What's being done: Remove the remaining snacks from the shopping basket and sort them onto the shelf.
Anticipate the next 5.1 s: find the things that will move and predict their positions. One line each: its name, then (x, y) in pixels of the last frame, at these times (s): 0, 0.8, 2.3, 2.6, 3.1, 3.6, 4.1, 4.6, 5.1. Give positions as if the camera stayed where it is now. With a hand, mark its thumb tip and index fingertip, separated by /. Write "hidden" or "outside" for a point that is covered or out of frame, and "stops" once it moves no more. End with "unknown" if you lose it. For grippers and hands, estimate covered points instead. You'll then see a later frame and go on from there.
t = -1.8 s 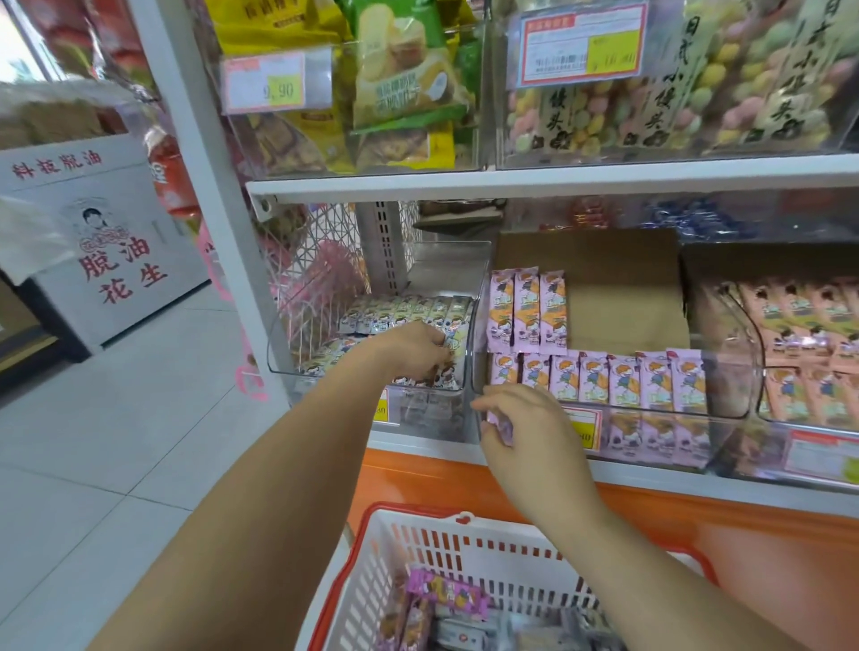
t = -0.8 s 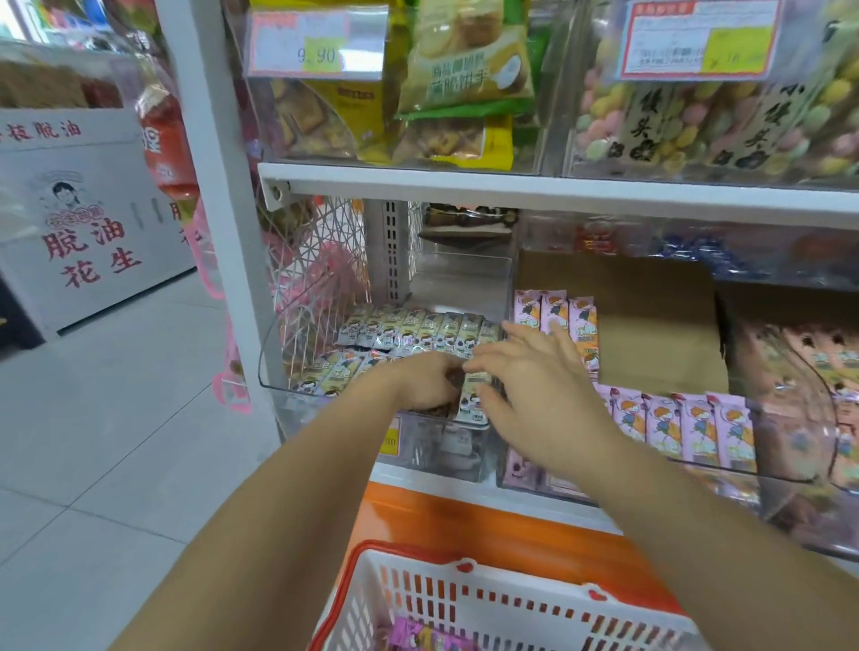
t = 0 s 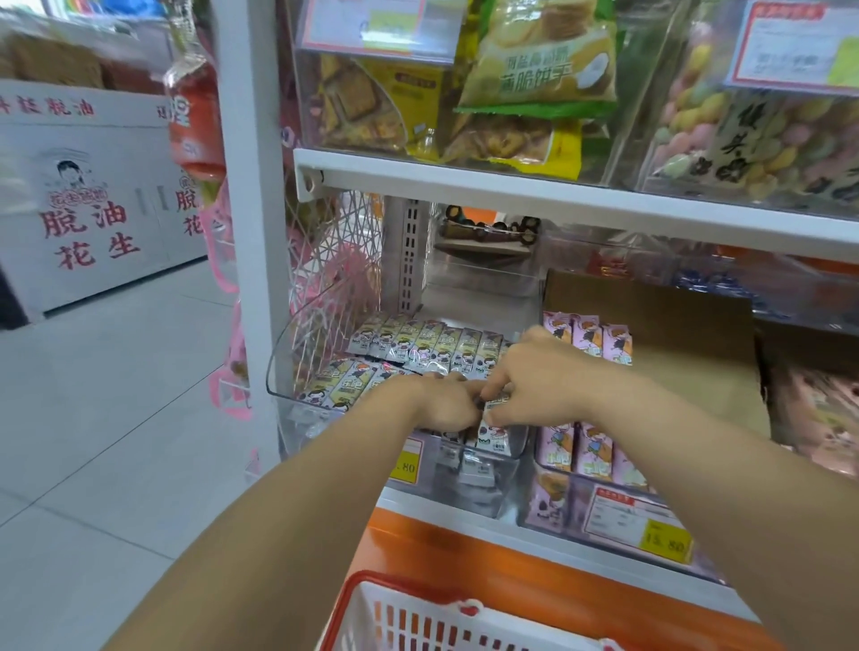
pale yellow and silver snack packet: hidden hidden hidden outside outside outside outside (446, 534) (382, 319)
left hand: (475, 412)/(490, 387) (476, 410)/(487, 389) (427, 453)/(440, 428) outside/(373, 647) outside outside outside/(445, 589) (427, 494)/(397, 448) (356, 402)/(346, 365)
right hand: (476, 410)/(480, 404) (479, 425)/(492, 408) (473, 538)/(468, 544) outside outside outside outside (429, 649)/(428, 502) (367, 341)/(381, 319)

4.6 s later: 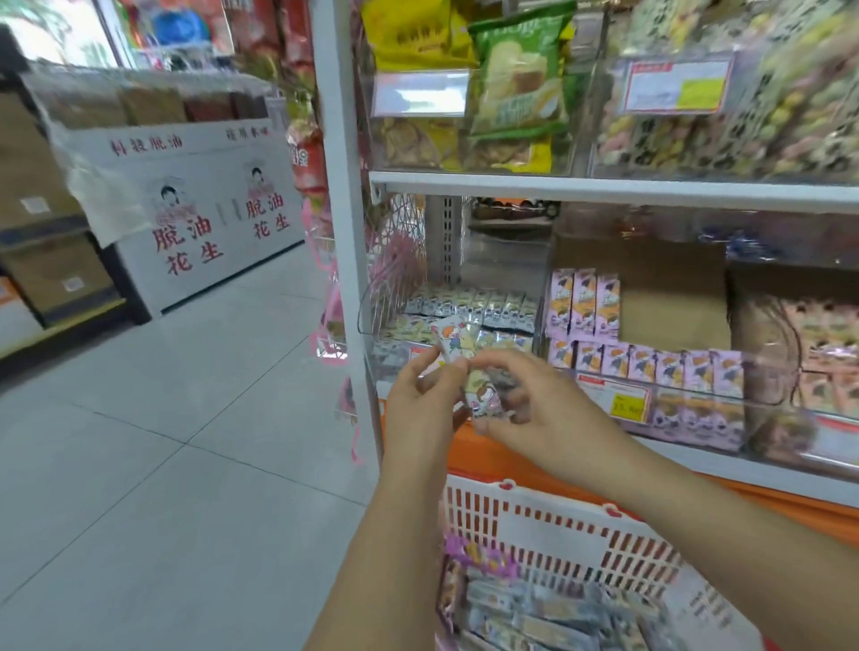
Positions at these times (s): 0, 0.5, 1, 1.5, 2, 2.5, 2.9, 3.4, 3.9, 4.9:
pale yellow and silver snack packet: (470, 365) (429, 281) (416, 288) stops
pale yellow and silver snack packet: (507, 636) (507, 636) (507, 636) (507, 636) (507, 636) (500, 629) (508, 607) (489, 429) (454, 320) (433, 287)
left hand: (461, 357)/(444, 339) (417, 332)/(408, 311) (405, 327)/(375, 311) (401, 346)/(385, 323) (400, 543)/(411, 512) (400, 539)/(411, 514) (404, 549)/(413, 521) (453, 419)/(471, 445) (447, 339)/(445, 321) (429, 350)/(418, 324)
right hand: (464, 415)/(461, 354) (420, 298)/(429, 282) (409, 288)/(419, 279) (418, 334)/(410, 334) (510, 582)/(504, 578) outside (528, 611)/(507, 606) (509, 468)/(485, 453) (456, 350)/(462, 327) (450, 302)/(440, 281)

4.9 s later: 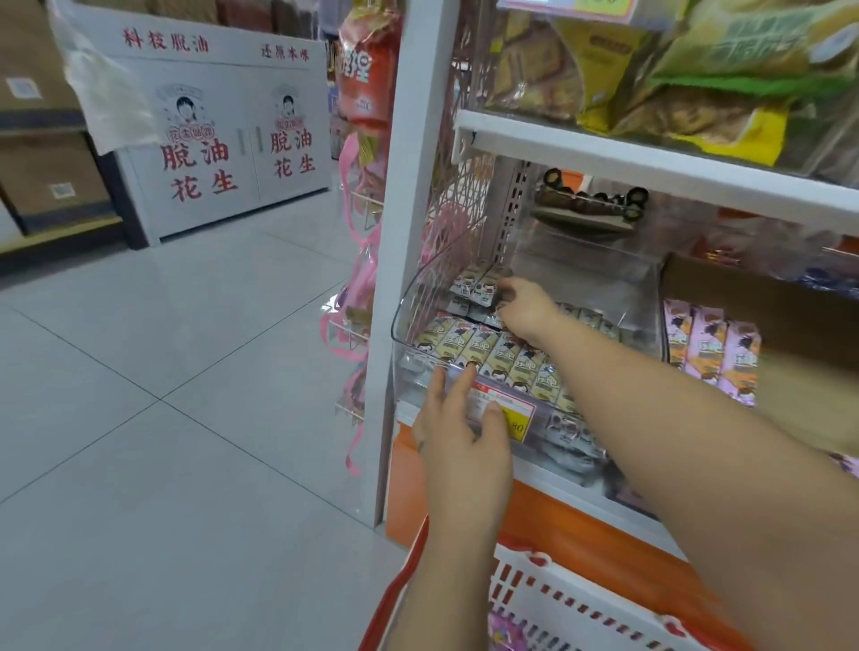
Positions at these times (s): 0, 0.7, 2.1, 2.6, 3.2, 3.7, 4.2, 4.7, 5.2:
pale yellow and silver snack packet: hidden hidden (607, 604) (516, 372) (519, 302) (508, 295) stops
left hand: (492, 392)/(479, 348) (583, 578)/(580, 550) (675, 590)/(652, 560) (516, 408)/(499, 396) (489, 403)/(473, 356) (498, 413)/(475, 354) (551, 576)/(535, 524) (606, 617)/(590, 561) (620, 620)/(602, 564)
right hand: (509, 312)/(499, 280) outside (675, 616)/(628, 559) (510, 429)/(529, 399) (522, 302)/(521, 308) (532, 312)/(514, 280) (607, 591)/(586, 586) outside outside

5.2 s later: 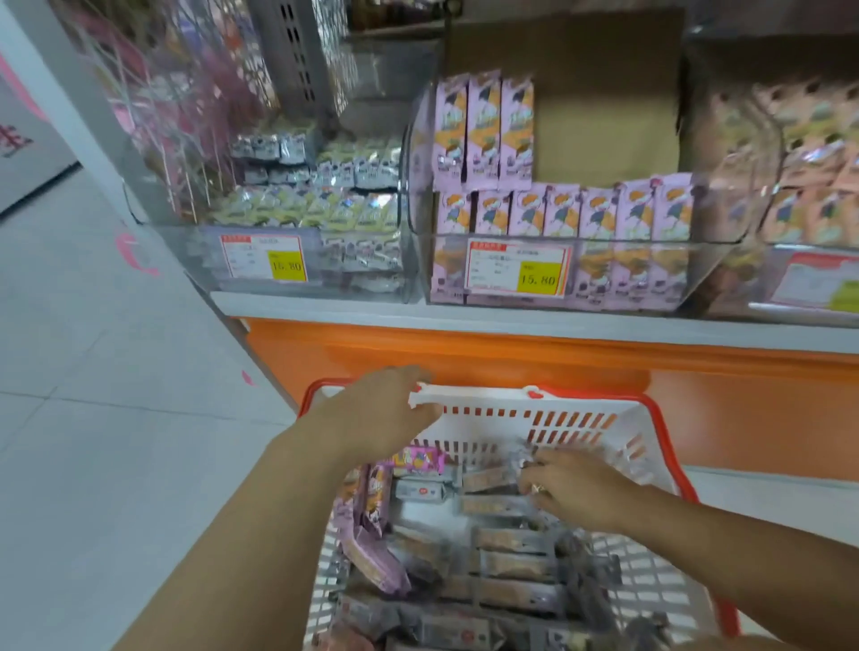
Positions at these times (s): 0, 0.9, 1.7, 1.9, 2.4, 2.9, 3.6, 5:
pale yellow and silver snack packet: (526, 470) (124, 182) (320, 143) (310, 145) (320, 137) stops
left hand: (445, 399)/(440, 364) (226, 242)/(235, 211) (204, 228)/(227, 221) (208, 228)/(227, 222) (206, 230)/(224, 221) (225, 343)/(239, 297) (303, 499)/(319, 477) (279, 284)/(268, 249)
right hand: (535, 494)/(523, 489) (227, 240)/(231, 201) (331, 144)/(336, 137) (320, 133)/(334, 131) (336, 149)/(339, 131) (277, 254)/(251, 247) (503, 521)/(494, 510) (300, 334)/(330, 292)

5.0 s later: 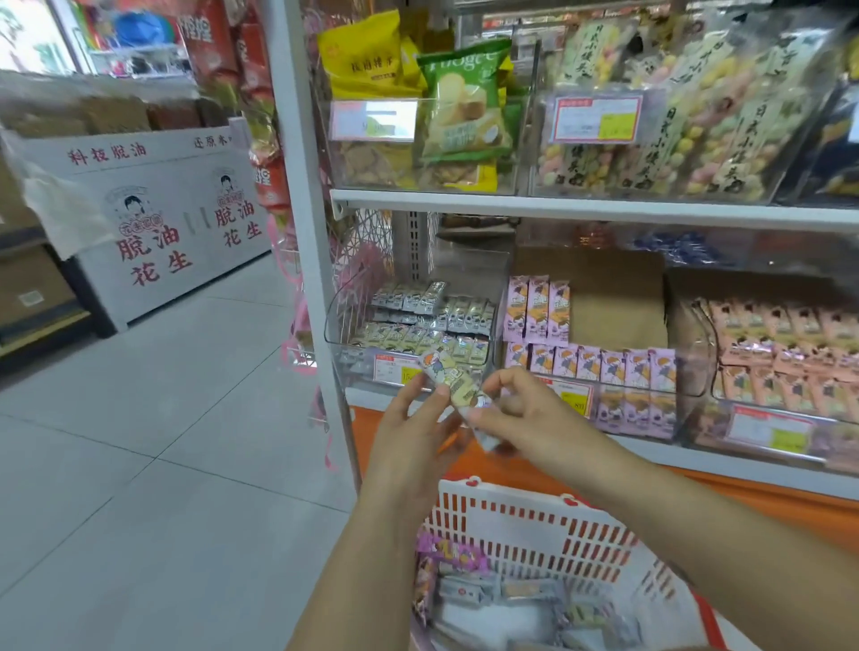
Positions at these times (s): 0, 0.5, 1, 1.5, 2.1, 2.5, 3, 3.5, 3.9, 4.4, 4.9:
pale yellow and silver snack packet: (460, 393) (417, 299) (445, 304) stops
pale yellow and silver snack packet: hidden hidden hidden hidden hidden hidden (518, 586) (527, 610) (516, 613) (447, 538) (417, 447)
left hand: (447, 385)/(433, 368) (403, 292)/(405, 285) (394, 321)/(396, 310) (390, 321)/(395, 311) (364, 417)/(382, 403) (383, 535)/(399, 522) (393, 534)/(401, 525) (392, 533)/(401, 525) (393, 533)/(402, 525) (430, 503)/(435, 497) (414, 466)/(419, 442)
right hand: (461, 408)/(472, 392) (409, 315)/(423, 303) (448, 313)/(449, 307) (451, 321)/(438, 299) (424, 389)/(404, 380) (498, 567)/(478, 565) (558, 607)/(531, 602) (558, 619)/(538, 619) (527, 630)/(515, 622) (472, 540)/(468, 537) (434, 445)/(424, 406)

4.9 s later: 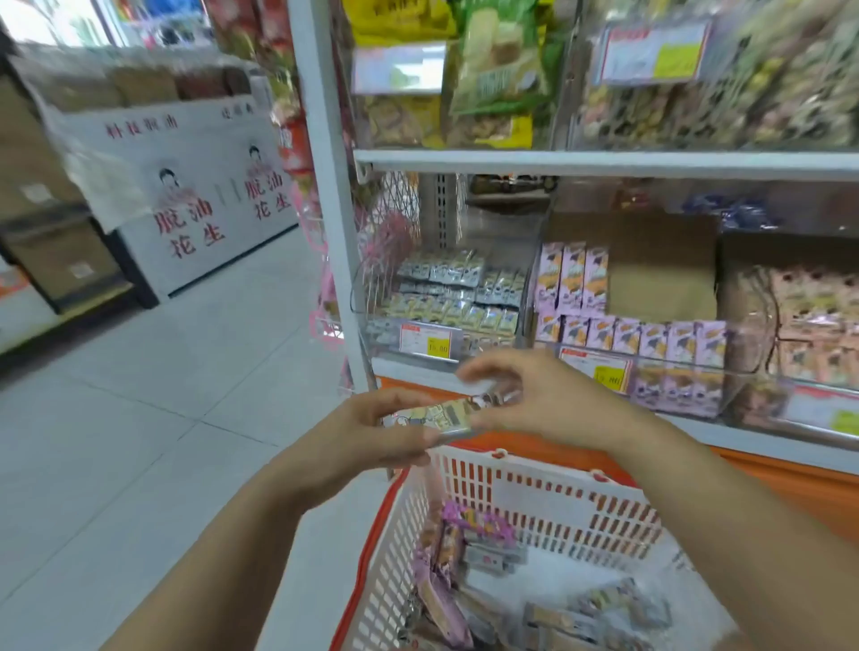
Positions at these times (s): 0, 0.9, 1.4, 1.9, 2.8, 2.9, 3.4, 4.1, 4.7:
pale yellow and silver snack packet: (443, 417) (467, 263) (495, 265) (498, 262) (490, 274) stops
pale yellow and silver snack packet: (564, 621) (564, 621) (564, 621) (564, 621) (564, 621) (564, 621) (556, 615) (530, 531) (494, 406)
left hand: (439, 436)/(445, 412) (468, 268)/(447, 252) (502, 262)/(475, 258) (492, 270)/(479, 253) (459, 410)/(470, 407) (457, 451)/(466, 449) (479, 620)/(488, 595) (491, 539)/(493, 545) (492, 413)/(502, 428)
right hand: (461, 416)/(451, 376) (526, 285)/(510, 267) (537, 293)/(512, 266) (535, 296)/(512, 265) (512, 456)/(501, 458) (532, 496)/(521, 497) (586, 632)/(564, 593) (564, 543)/(538, 527) (534, 446)/(504, 443)

